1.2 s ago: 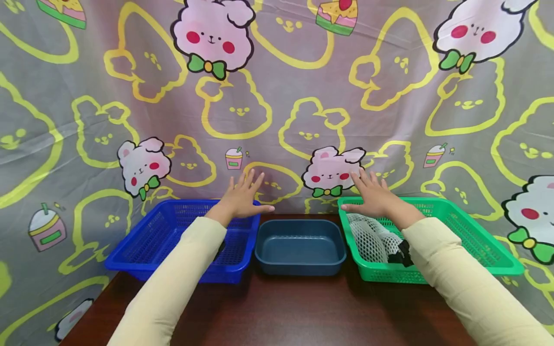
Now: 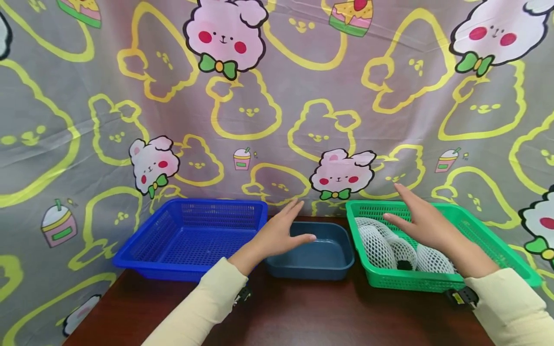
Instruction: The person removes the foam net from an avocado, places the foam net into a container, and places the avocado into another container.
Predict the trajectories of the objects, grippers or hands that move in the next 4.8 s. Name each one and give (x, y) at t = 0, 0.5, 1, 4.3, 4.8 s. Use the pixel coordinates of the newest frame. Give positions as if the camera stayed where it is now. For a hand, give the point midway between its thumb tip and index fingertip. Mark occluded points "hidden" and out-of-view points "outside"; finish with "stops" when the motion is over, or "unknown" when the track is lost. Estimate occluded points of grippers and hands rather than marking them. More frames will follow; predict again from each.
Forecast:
white foam net sleeve: hidden (459, 264) (459, 264) hidden (456, 237)
dark green avocado: hidden hidden (463, 263) hidden (458, 241)
left hand: (309, 219) (325, 237) (344, 250) (364, 261) (363, 260)
right hand: (391, 200) (411, 208) (437, 218) unknown

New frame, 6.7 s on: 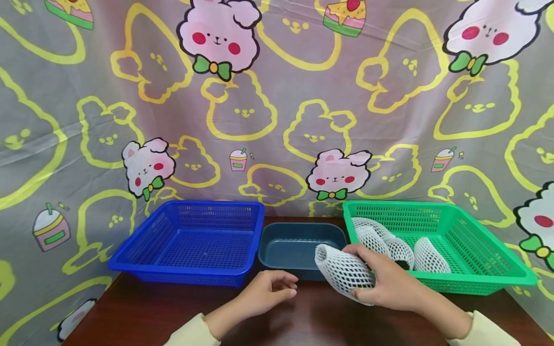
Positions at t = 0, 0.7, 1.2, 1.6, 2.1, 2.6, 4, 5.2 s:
white foam net sleeve: (345, 273) (317, 296) (307, 303) (304, 302) (306, 303) (308, 302) (311, 304) (305, 302)
dark green avocado: (347, 275) (320, 297) (309, 304) (307, 303) (308, 304) (308, 303) (305, 304) (297, 302)
left hand: (297, 288) (286, 297) (281, 300) (280, 300) (284, 296) (288, 298) (294, 306) (287, 303)
right hand: (344, 273) (318, 297) (308, 304) (307, 303) (308, 302) (312, 300) (318, 307) (319, 306)

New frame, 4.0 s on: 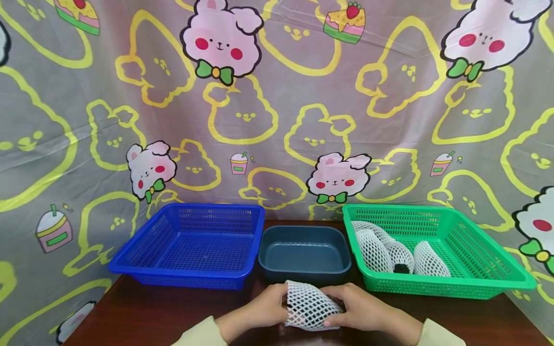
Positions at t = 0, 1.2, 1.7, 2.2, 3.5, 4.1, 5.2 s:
white foam net sleeve: (311, 307) (305, 305) (309, 304) (308, 304) (325, 288) (313, 264) (285, 236)
dark green avocado: (306, 307) (297, 304) (289, 300) (286, 300) (278, 301) (273, 300) (273, 300)
left hand: (295, 309) (287, 306) (282, 301) (280, 301) (273, 302) stops
right hand: (318, 310) (319, 309) (324, 308) (313, 306) (331, 289) (326, 267) (287, 241)

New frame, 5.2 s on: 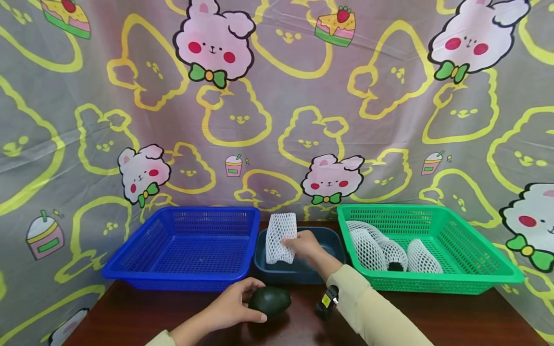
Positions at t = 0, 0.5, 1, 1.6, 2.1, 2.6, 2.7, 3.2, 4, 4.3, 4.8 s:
white foam net sleeve: (280, 237) (275, 242) (272, 249) (272, 251) (272, 251) (276, 252) (277, 252) (277, 252) (280, 248) stops
dark green avocado: (269, 301) (269, 301) (269, 301) (269, 302) (269, 302) (271, 302) (271, 302) (269, 302) (260, 305) (255, 303) (246, 294)
left hand: (265, 303) (265, 302) (265, 303) (266, 302) (265, 303) (266, 303) (266, 304) (265, 304) (255, 306) (251, 304) (241, 293)
right hand: (282, 242) (277, 246) (278, 254) (277, 257) (277, 257) (280, 254) (281, 253) (282, 247) (257, 253) (249, 260) (244, 263)

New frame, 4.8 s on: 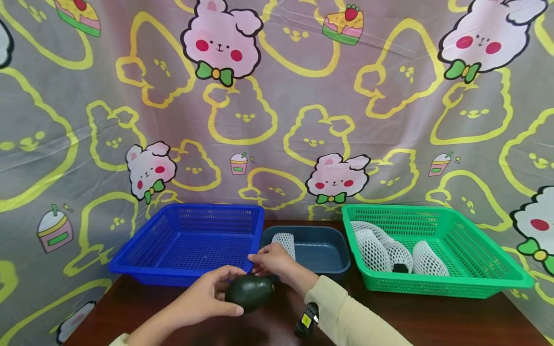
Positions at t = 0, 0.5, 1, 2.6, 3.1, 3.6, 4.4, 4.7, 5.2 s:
dark green avocado: (249, 292) (229, 261) (204, 240) hidden hidden hidden (171, 256) stops
left hand: (244, 291) (223, 262) (197, 241) unknown

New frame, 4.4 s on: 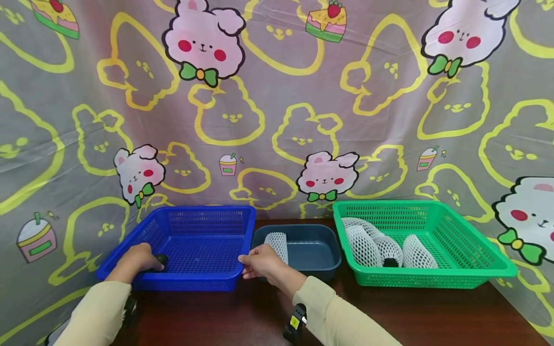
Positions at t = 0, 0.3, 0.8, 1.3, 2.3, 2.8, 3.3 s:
dark green avocado: (158, 260) (158, 260) (158, 261) (148, 266) stops
left hand: (154, 265) (153, 264) (153, 264) (153, 255) (206, 241) (253, 241) (290, 247)
right hand: (238, 262) (238, 262) (239, 261) (249, 254) (304, 233) (334, 232) (365, 231)

